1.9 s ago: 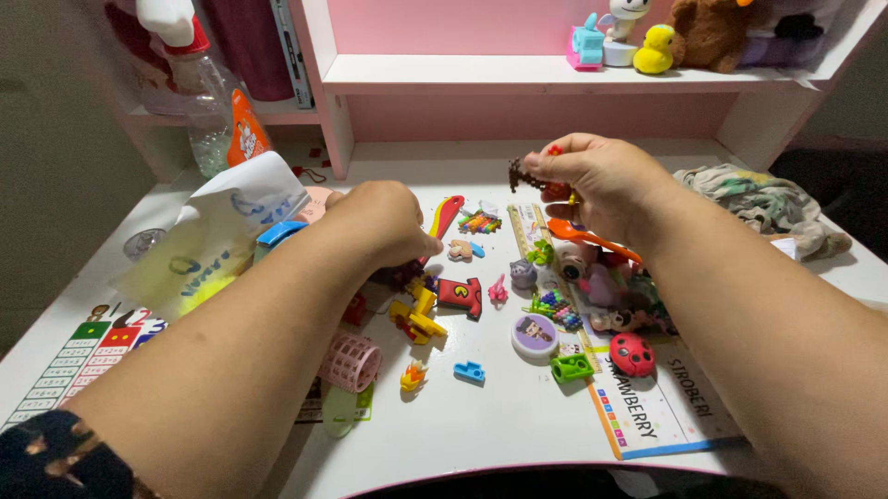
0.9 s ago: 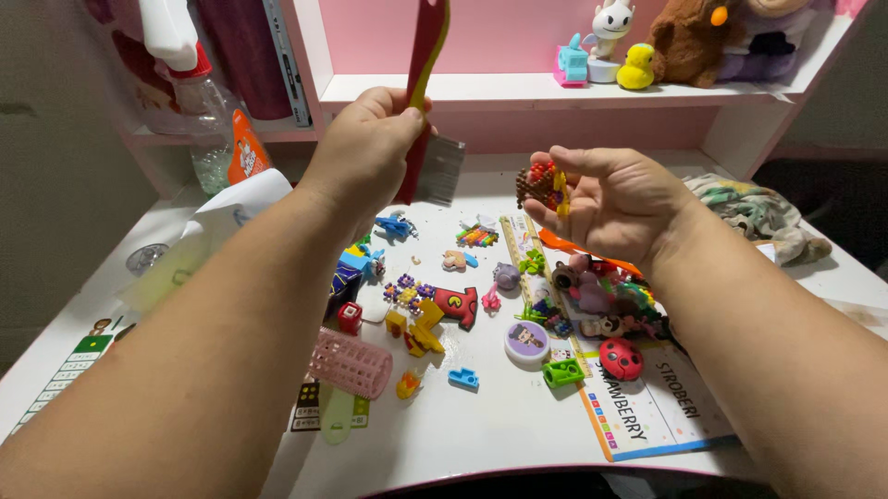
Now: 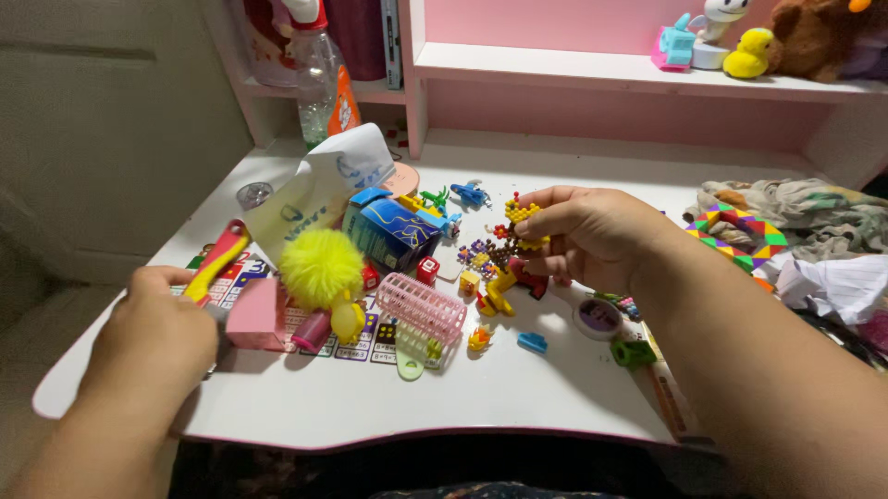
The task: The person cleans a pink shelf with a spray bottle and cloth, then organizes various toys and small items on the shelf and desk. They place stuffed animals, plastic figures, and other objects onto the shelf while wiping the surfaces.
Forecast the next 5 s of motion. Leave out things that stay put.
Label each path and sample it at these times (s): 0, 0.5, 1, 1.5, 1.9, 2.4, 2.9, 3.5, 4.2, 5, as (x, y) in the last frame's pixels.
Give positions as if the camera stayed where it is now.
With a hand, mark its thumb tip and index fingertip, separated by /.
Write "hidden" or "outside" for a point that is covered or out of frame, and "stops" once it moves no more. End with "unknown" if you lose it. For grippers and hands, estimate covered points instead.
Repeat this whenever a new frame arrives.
red and yellow comb: (198, 287) (262, 258) (233, 302) stops
brown, orange and yellow beaded figure: (523, 229) (501, 248) (552, 249) (652, 242) (557, 248) (610, 208) (633, 238) (622, 287) stops
yellow block figure: (495, 292) (495, 292) (495, 292) (510, 261) (430, 197) (450, 245) (481, 265) (513, 285) stops
red T-shirt charm: (527, 277) (527, 277) (527, 277) (527, 277) (515, 271) (539, 234) (570, 243) (568, 219) (577, 188) (591, 146)
stained grey cloth: (798, 218) (798, 218) (798, 218) (798, 218) (798, 218) (798, 218) (798, 218) (774, 221) (590, 166) (607, 230)
left hand: (184, 304)/(170, 279) (268, 270)/(268, 237) (494, 288)/(493, 265) (511, 269)/(511, 254) (417, 199)/(422, 181) (477, 227)/(480, 213) (572, 258)/(544, 264) (567, 223)/(541, 238) (570, 175)/(584, 165) (579, 153)/(579, 136)
right hand: (524, 227)/(519, 210) (513, 246)/(499, 228) (569, 247)/(571, 231) (678, 224)/(670, 221) (526, 283)/(527, 245) (558, 217)/(553, 226) (589, 235)/(604, 262) (787, 193)/(854, 175) (572, 168)/(572, 111) (594, 154)/(580, 143)

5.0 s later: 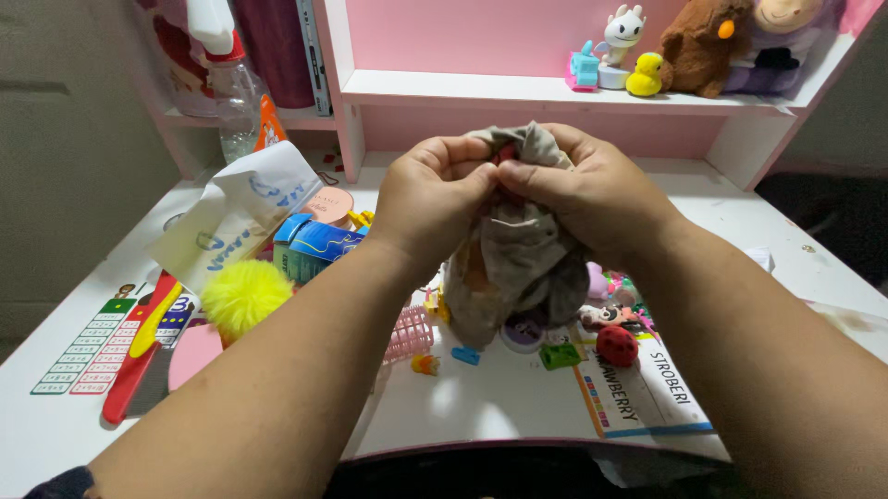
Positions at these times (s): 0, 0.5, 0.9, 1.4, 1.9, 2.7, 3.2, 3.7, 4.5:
red T-shirt charm: (506, 159) (496, 164) (516, 163) (584, 72) (559, 85) stops
stained grey cloth: (516, 243) (643, 213) (554, 239) stops
rainbow beaded charm: (484, 230) (484, 230) (484, 230) (484, 230) (484, 230) (474, 198) (428, 149) (391, 66) (365, 72)
left hand: (498, 167)/(499, 150) (480, 154)/(478, 147) (492, 143)/(496, 138) (477, 186)/(464, 144) (452, 212)/(446, 192) (438, 202)/(424, 179) (420, 149)/(422, 165) (350, 176)/(373, 145) (355, 203)/(366, 185)
right hand: (508, 167)/(496, 157) (630, 133)/(645, 121) (525, 171)/(513, 176) (593, 79)/(590, 88) (572, 80)/(580, 85) (472, 189)/(475, 191) (441, 128)/(437, 134) (408, 86)/(395, 71) (398, 209)/(402, 185)

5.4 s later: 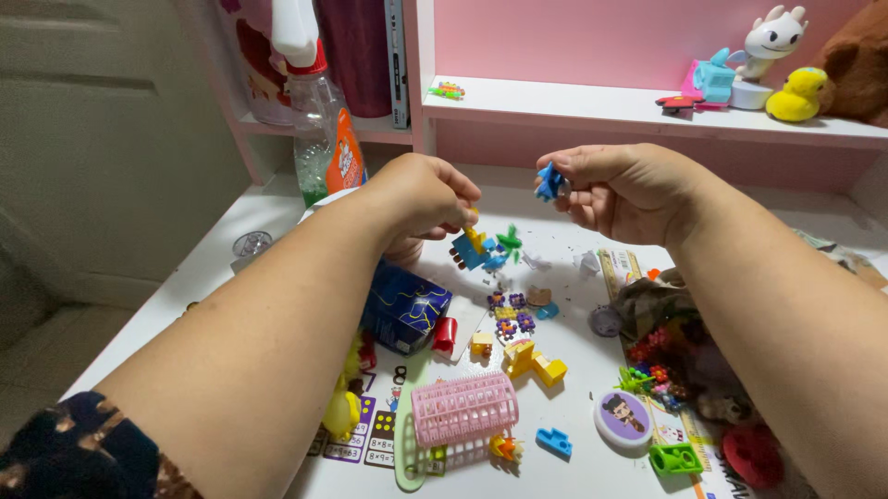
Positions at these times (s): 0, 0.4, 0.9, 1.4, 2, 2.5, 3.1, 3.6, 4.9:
rainbow beaded charm: (447, 91) (447, 91) (447, 91) (447, 91) (447, 91) (458, 73) (458, 76) (458, 79) hidden
small dark blue figure: (551, 182) (584, 185) (598, 177) (588, 185) hidden hidden hidden hidden (530, 54)
light blue and yellow block figure: (475, 248) (496, 185) (517, 138) (504, 147) (512, 60) (482, 43) (474, 51) (468, 53) (489, 58)
green plastic plant toy: (509, 243) (591, 284) stops
left hand: (475, 219)/(477, 203) (469, 162)/(471, 140) (469, 106)/(470, 123) (477, 125)/(488, 127) (467, 149)/(454, 122) (461, 141)/(453, 100) (459, 137)/(455, 107) (460, 143)/(455, 107) (473, 83)/(472, 67)
right hand: (558, 160)/(541, 163) (578, 160)/(561, 161) (551, 134)/(551, 151) (543, 146)/(528, 134) (503, 81)/(521, 62) (467, 63)/(491, 47) (461, 77)/(489, 43) (473, 65)/(475, 44) (539, 32)/(544, 38)

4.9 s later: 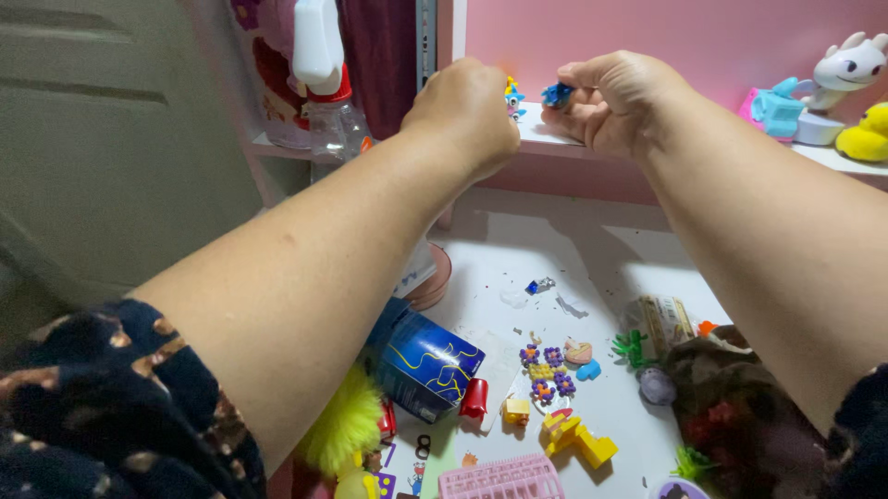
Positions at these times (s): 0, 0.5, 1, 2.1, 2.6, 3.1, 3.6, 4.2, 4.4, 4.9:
yellow block figure: (577, 439) (577, 439) (577, 439) (577, 439) (577, 439) (577, 439) (577, 439) (577, 439) (544, 446) (631, 295)
stained grey cloth: (728, 381) (728, 381) (728, 381) (728, 381) (728, 381) (728, 381) (884, 390) (882, 395) (723, 364) (723, 364)
small dark blue figure: (558, 96) (545, 107) (530, 105) (526, 101) (519, 104) stops
light blue and yellow block figure: (512, 98) hidden hidden hidden hidden (480, 99) stops
pink hair roller: (499, 481) (499, 481) (499, 481) (499, 481) (499, 481) (499, 481) (499, 481) (481, 427) (487, 423) (487, 321)
left hand: (494, 124)/(492, 106) (479, 110)/(492, 101) (483, 90)/(478, 82) (481, 110)/(481, 93) (488, 103)/(487, 86) (478, 241)/(480, 178) (538, 460)/(524, 407) (507, 493)/(497, 412) (513, 477)/(506, 394) (483, 302)/(509, 267)
right hand: (566, 68)/(569, 74) (558, 93)/(558, 100) (550, 116)/(550, 109) (550, 114)/(552, 99) (555, 134)/(541, 100) (619, 209)/(598, 198) (707, 446)/(694, 403) (663, 388)/(640, 361) (568, 471)/(576, 423) (649, 325)/(656, 304)

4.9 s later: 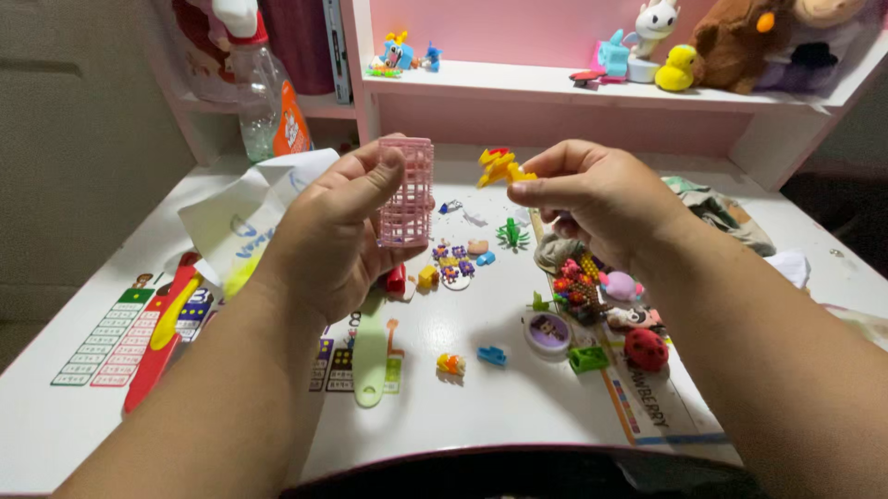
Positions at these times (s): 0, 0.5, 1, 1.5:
yellow block figure: (504, 168) (493, 58) (466, 37) (448, 48)
pink hair roller: (405, 193) (448, 231) (465, 242) (466, 243)
left hand: (395, 160)/(417, 151) (450, 193)/(461, 189) (464, 208)/(467, 199) (464, 210)/(471, 201)
right hand: (518, 189)/(525, 179) (496, 51)/(500, 37) (483, 45)/outside (462, 58)/(464, 21)

